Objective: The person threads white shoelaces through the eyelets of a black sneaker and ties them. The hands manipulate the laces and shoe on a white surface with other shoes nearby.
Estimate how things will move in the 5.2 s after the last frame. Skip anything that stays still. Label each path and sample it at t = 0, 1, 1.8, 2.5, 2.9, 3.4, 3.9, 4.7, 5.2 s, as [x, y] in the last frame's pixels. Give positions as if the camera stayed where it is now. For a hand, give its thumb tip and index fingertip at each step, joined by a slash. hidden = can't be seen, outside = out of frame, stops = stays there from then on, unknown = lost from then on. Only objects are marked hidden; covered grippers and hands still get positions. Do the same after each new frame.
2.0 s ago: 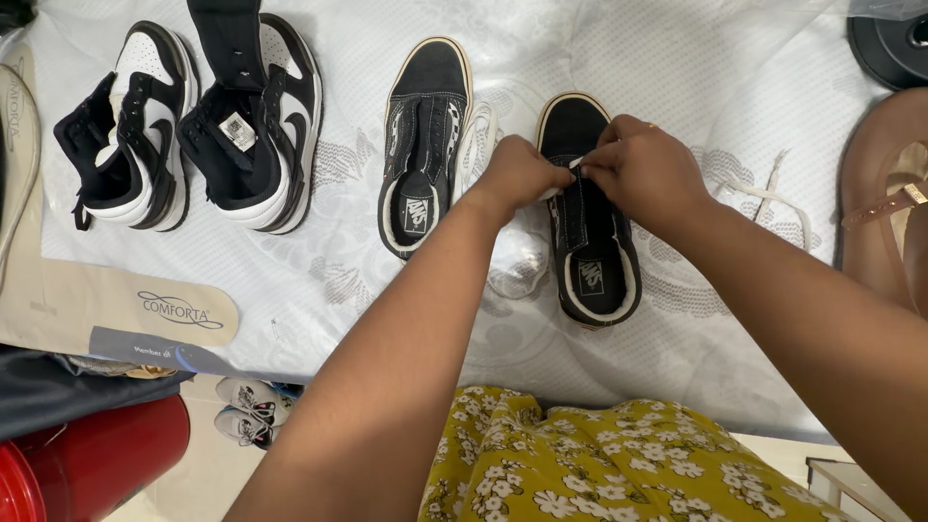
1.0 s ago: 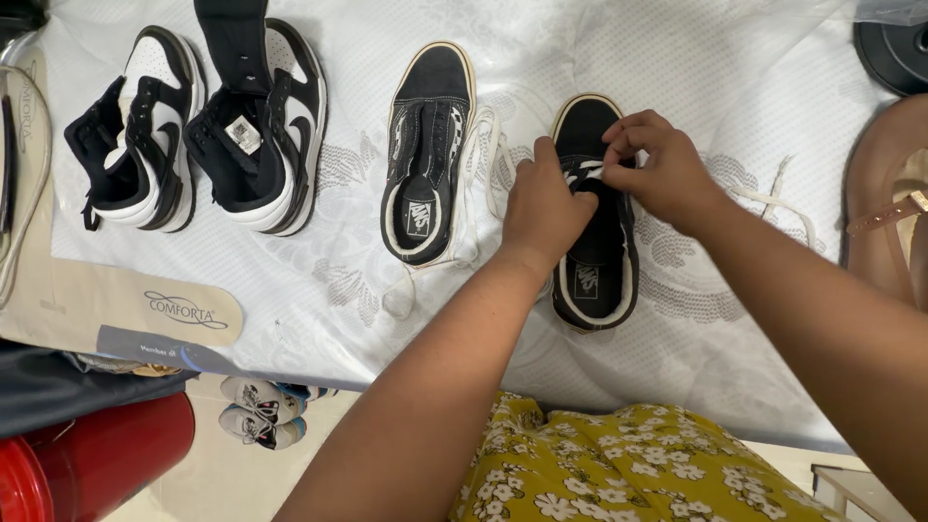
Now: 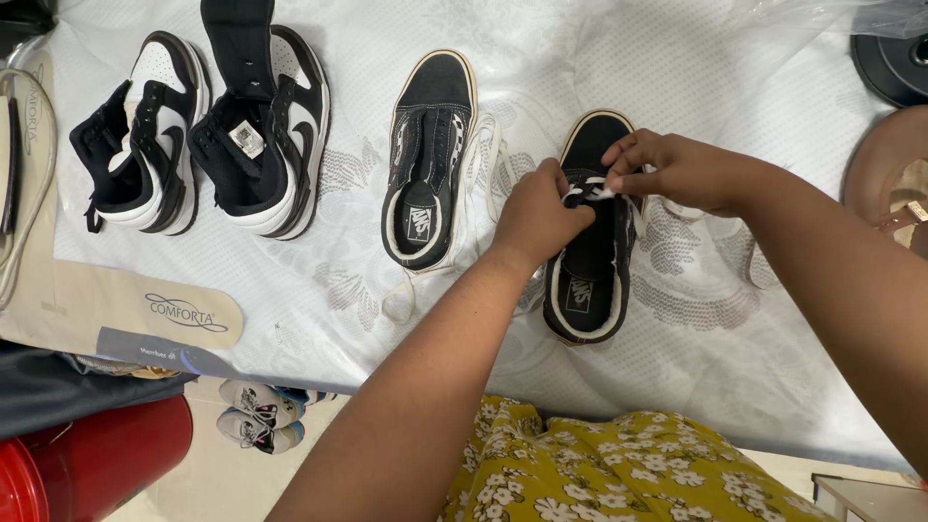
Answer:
black canvas sneaker: [592, 232] [595, 229] [596, 228] [603, 227] [602, 228] [600, 231] [598, 228] [606, 222] [615, 225]
white shoelace: [596, 188] [600, 185] [594, 185] [609, 186] [608, 189] [610, 191] [618, 188] [603, 174] [727, 201]
left hand: [586, 216]/[561, 196] [567, 198]/[573, 197] [590, 186]/[574, 200] [578, 182]/[567, 190] [577, 186]/[573, 191] [584, 191]/[572, 199] [606, 218]/[566, 166] [588, 207]/[581, 171] [590, 200]/[597, 182]
right hand: [614, 190]/[611, 196] [611, 202]/[620, 191] [612, 201]/[614, 187] [631, 223]/[650, 196] [627, 205]/[636, 209] [635, 206]/[635, 222] [617, 210]/[649, 192] [616, 168]/[624, 170] [622, 172]/[638, 166]

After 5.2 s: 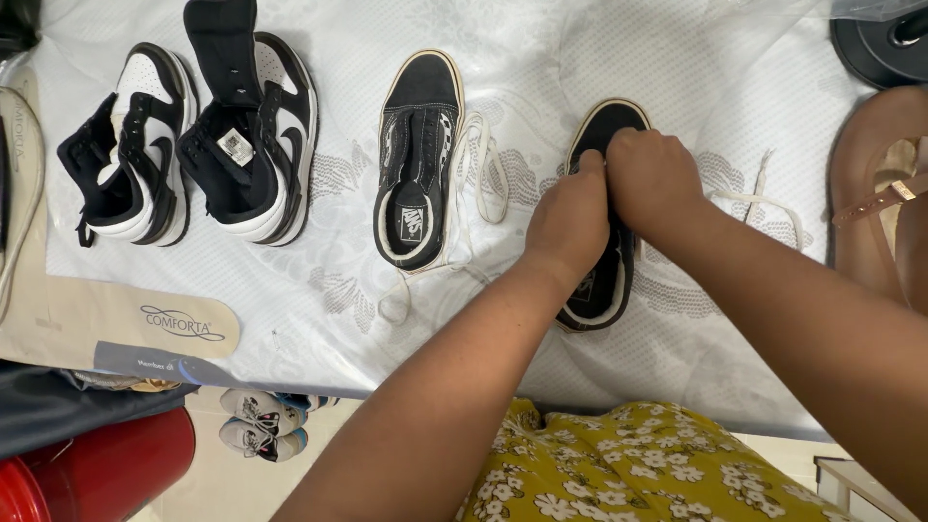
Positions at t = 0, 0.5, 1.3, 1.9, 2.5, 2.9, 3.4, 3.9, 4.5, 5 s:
black canvas sneaker: [612, 225] [613, 222] [620, 223] [618, 222] [603, 240] [606, 237] [606, 235] [611, 237] [629, 234] [630, 297]
white shoelace: [725, 197] [616, 162] [636, 165] [639, 176] [616, 186] [604, 194] [611, 190] [614, 195] [658, 195] [845, 202]
left hand: [585, 201]/[592, 183] [596, 207]/[584, 176] [641, 197]/[621, 183] [628, 186]/[626, 182] [617, 214]/[606, 187] [595, 232]/[566, 201] [591, 199]/[564, 196] [571, 196]/[558, 208] [592, 195]/[596, 164] [805, 225]/[784, 185]
right hand: [618, 170]/[633, 164] [611, 175]/[645, 169] [635, 169]/[633, 171] [644, 170]/[635, 169] [624, 184]/[623, 179] [619, 223]/[626, 221] [641, 214]/[650, 214] [658, 209]/[667, 214] [734, 205]/[741, 200] outside

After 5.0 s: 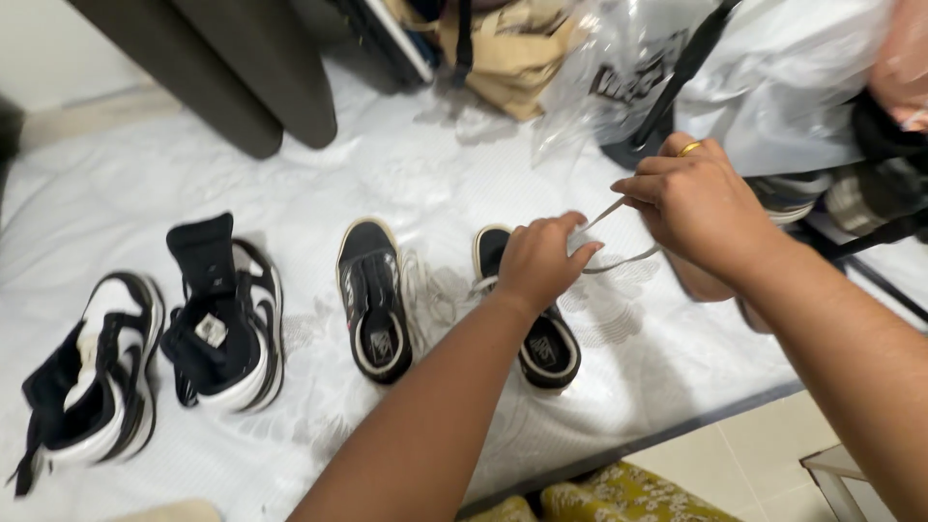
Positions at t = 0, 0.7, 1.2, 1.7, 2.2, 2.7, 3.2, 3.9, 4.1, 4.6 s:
black canvas sneaker: [531, 313] [555, 426] [555, 426] [555, 426] [555, 426] [526, 374] [529, 377] [512, 333] [504, 336] [499, 298]
white shoelace: [602, 219] [704, 224] [703, 85] [548, 163] [494, 168] [516, 136] [538, 128] [578, 98] [570, 81] [458, 275]
left hand: [593, 236]/[578, 223] [589, 131]/[578, 145] [616, 169]/[615, 189] outside/[587, 6] outside [533, 248]/[522, 243] [559, 77]/[548, 111] [527, 285]/[521, 279] [511, 286]/[509, 280] [398, 285]/[411, 287]
right hand: [633, 205]/[620, 193] [727, 153]/[732, 141] outside [643, 131]/[633, 140] [481, 200]/[471, 236] outside/[498, 16] outside outside outside [517, 262]/[517, 250]

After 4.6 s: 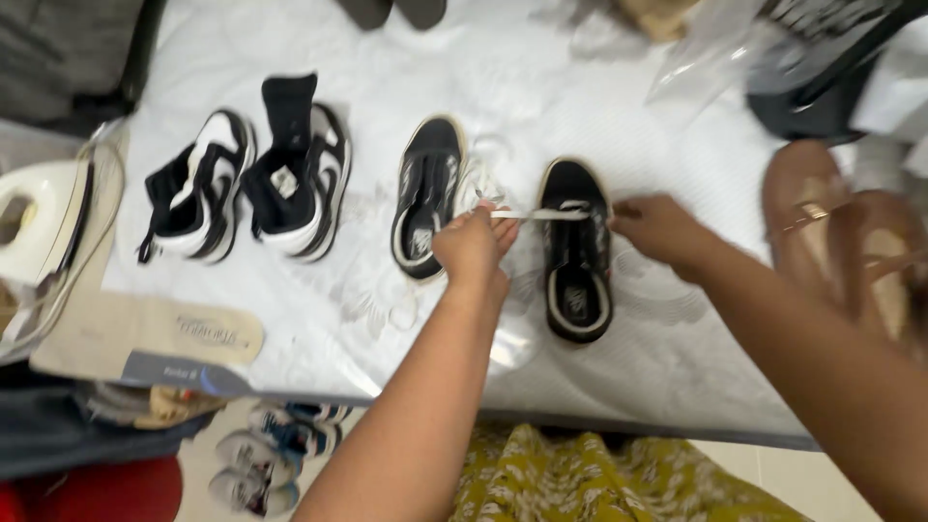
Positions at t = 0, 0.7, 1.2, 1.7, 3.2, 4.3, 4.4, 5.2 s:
black canvas sneaker: [576, 251] [588, 270] [598, 278] [590, 276] stops
white shoelace: [544, 215] [573, 256] [601, 252] [589, 254] [633, 222] [594, 289] [593, 293] [566, 279]
left hand: [485, 205]/[496, 212] [528, 271]/[517, 297] [583, 266]/[587, 262] [593, 246]/[590, 271] [556, 190]/[549, 210] [481, 232]/[463, 236] [484, 248]/[461, 228] [587, 267]/[584, 278]
right hand: [607, 220]/[610, 210] [606, 262]/[616, 247] [608, 248]/[610, 265] [597, 264]/[591, 269] [720, 245]/[708, 262] [675, 315]/[667, 322] [663, 302]/[655, 308] [544, 330]/[535, 322]

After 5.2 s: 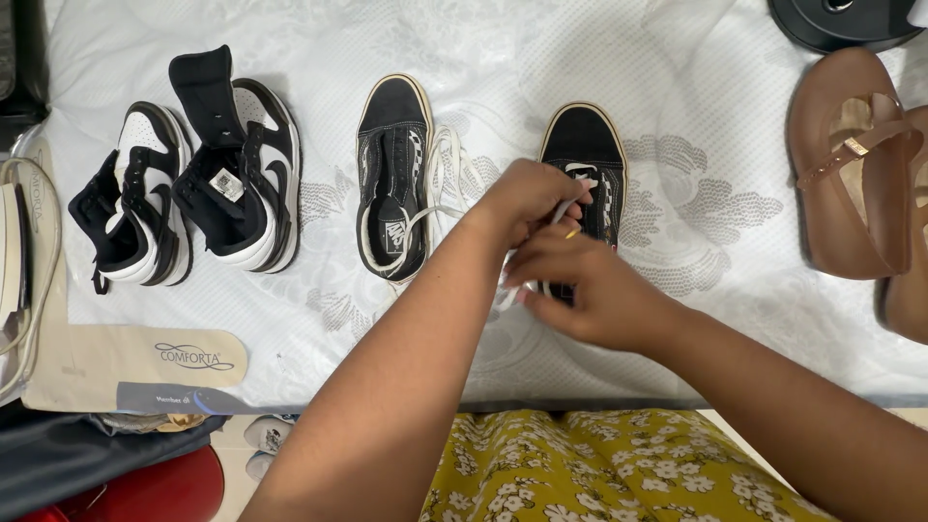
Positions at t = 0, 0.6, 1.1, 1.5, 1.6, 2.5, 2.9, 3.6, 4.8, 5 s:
white shoelace: [557, 215] [577, 179] [578, 163] [524, 141] [522, 143] [546, 189] [595, 188] [585, 177] stops
left hand: [586, 185]/[584, 199] [582, 195]/[570, 207] [504, 165]/[507, 179] [279, 121]/[285, 138] [252, 115]/[259, 134] [514, 188]/[510, 208] [531, 195]/[529, 204] [596, 216]/[584, 226] [560, 204]/[567, 196] [559, 206]/[565, 195]
right hand: [533, 297]/[521, 289] [587, 193]/[572, 187] [644, 156]/[621, 163] [652, 151]/[625, 158] [653, 152]/[624, 156] [577, 194]/[573, 199] [700, 184]/[700, 191] [608, 224]/[594, 220] [592, 193]/[593, 198] [594, 195]/[597, 200]

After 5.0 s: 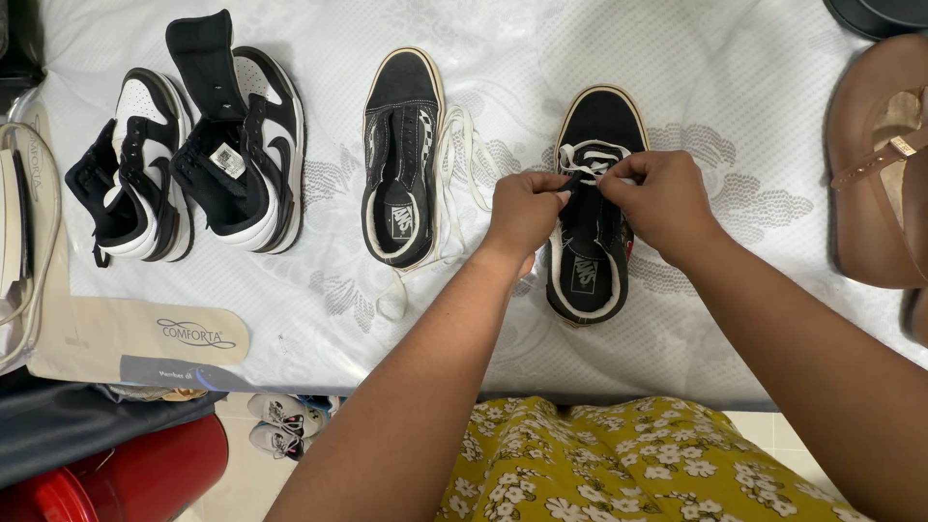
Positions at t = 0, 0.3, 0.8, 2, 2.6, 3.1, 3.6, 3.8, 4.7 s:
black canvas sneaker: [593, 209] [592, 210] [595, 209] [596, 209] [599, 210] [600, 210] [606, 208] [610, 209] [619, 209]
white shoelace: [592, 168] [591, 168] [593, 160] [595, 155] [594, 159] [583, 163] [514, 165] [509, 176] [553, 189]
left hand: [567, 195]/[573, 184] [567, 195]/[573, 185] [573, 189]/[577, 177] [581, 171]/[568, 177] [575, 166]/[564, 172] [532, 140]/[535, 147] [293, 159]/[298, 147] [251, 186]/[268, 175] [409, 166]/[420, 133]
right hand: [603, 185]/[607, 190] [602, 185]/[606, 188] [598, 182]/[601, 189] [596, 181]/[596, 188] [599, 181]/[598, 189] [597, 187]/[600, 191] [616, 190]/[619, 188] [625, 186]/[626, 184] [619, 214]/[651, 186]

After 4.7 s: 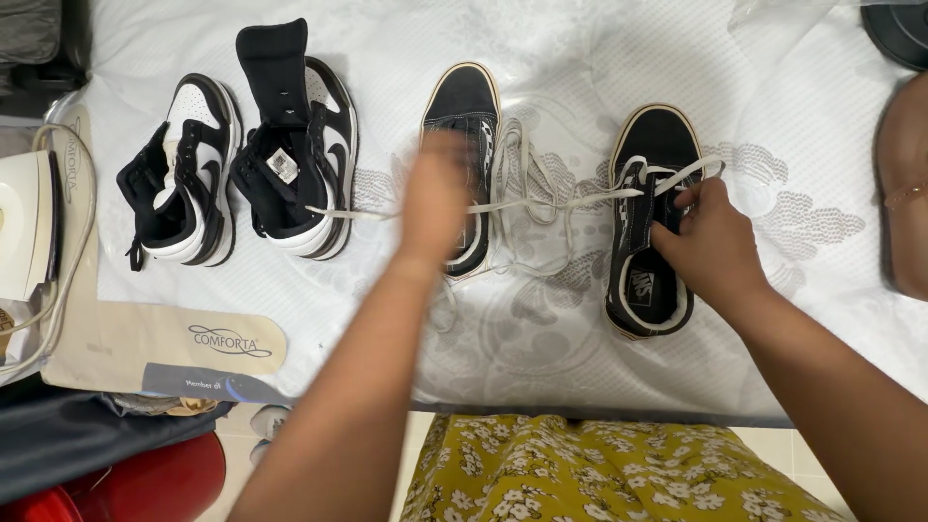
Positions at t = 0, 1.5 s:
white shoelace: [587, 200] [639, 184]
left hand: [453, 171]/[465, 140] [634, 189]/[616, 197]

